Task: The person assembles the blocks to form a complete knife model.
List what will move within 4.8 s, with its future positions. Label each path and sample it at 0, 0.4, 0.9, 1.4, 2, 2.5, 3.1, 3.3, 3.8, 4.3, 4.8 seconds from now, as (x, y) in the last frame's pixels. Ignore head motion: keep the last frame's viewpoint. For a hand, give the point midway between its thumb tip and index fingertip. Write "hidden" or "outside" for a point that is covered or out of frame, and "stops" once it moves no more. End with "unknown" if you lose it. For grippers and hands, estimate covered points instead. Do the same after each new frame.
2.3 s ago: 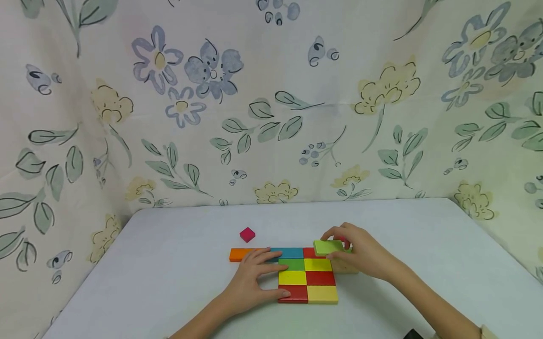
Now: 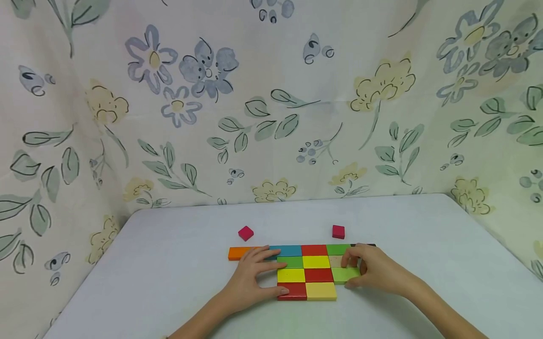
small magenta square block: (339, 232) (339, 232) (339, 232) (339, 232) (337, 231) (338, 232) (347, 236) (352, 242) (360, 253) (362, 259) (363, 262)
right hand: (345, 280) (344, 280) (344, 279) (345, 253) (340, 234) (339, 234) (349, 240) (354, 246) (364, 258) (364, 263) (365, 266)

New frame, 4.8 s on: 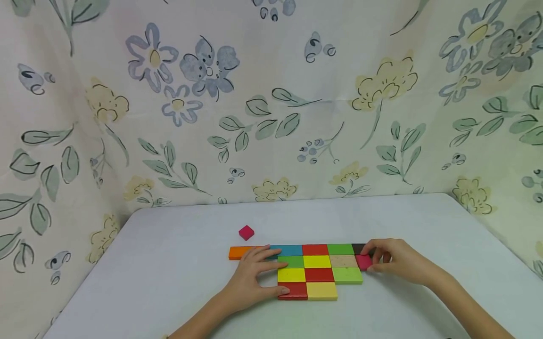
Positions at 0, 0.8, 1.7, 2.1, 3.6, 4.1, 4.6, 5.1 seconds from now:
right hand: (366, 266) (366, 266) (368, 260) (348, 242) (255, 219) (248, 229) stops

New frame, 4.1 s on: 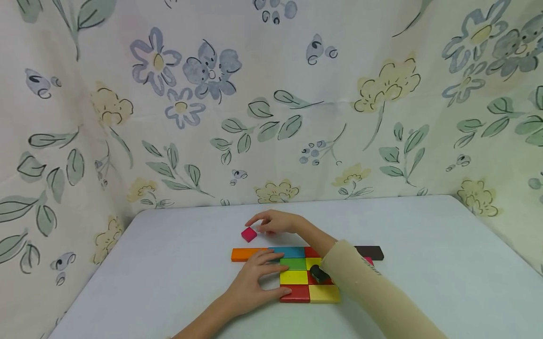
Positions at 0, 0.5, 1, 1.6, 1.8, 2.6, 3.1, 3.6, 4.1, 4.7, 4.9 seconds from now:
small magenta square block: (249, 234) (250, 235) (252, 233) (267, 229) (267, 229) (282, 230) (300, 237) (321, 251) (338, 272) (347, 288) (347, 290)
right hand: (251, 231) (251, 233) (253, 233) (267, 229) (265, 230) (281, 232) (298, 240) (319, 256) (336, 277) (346, 293) (346, 295)

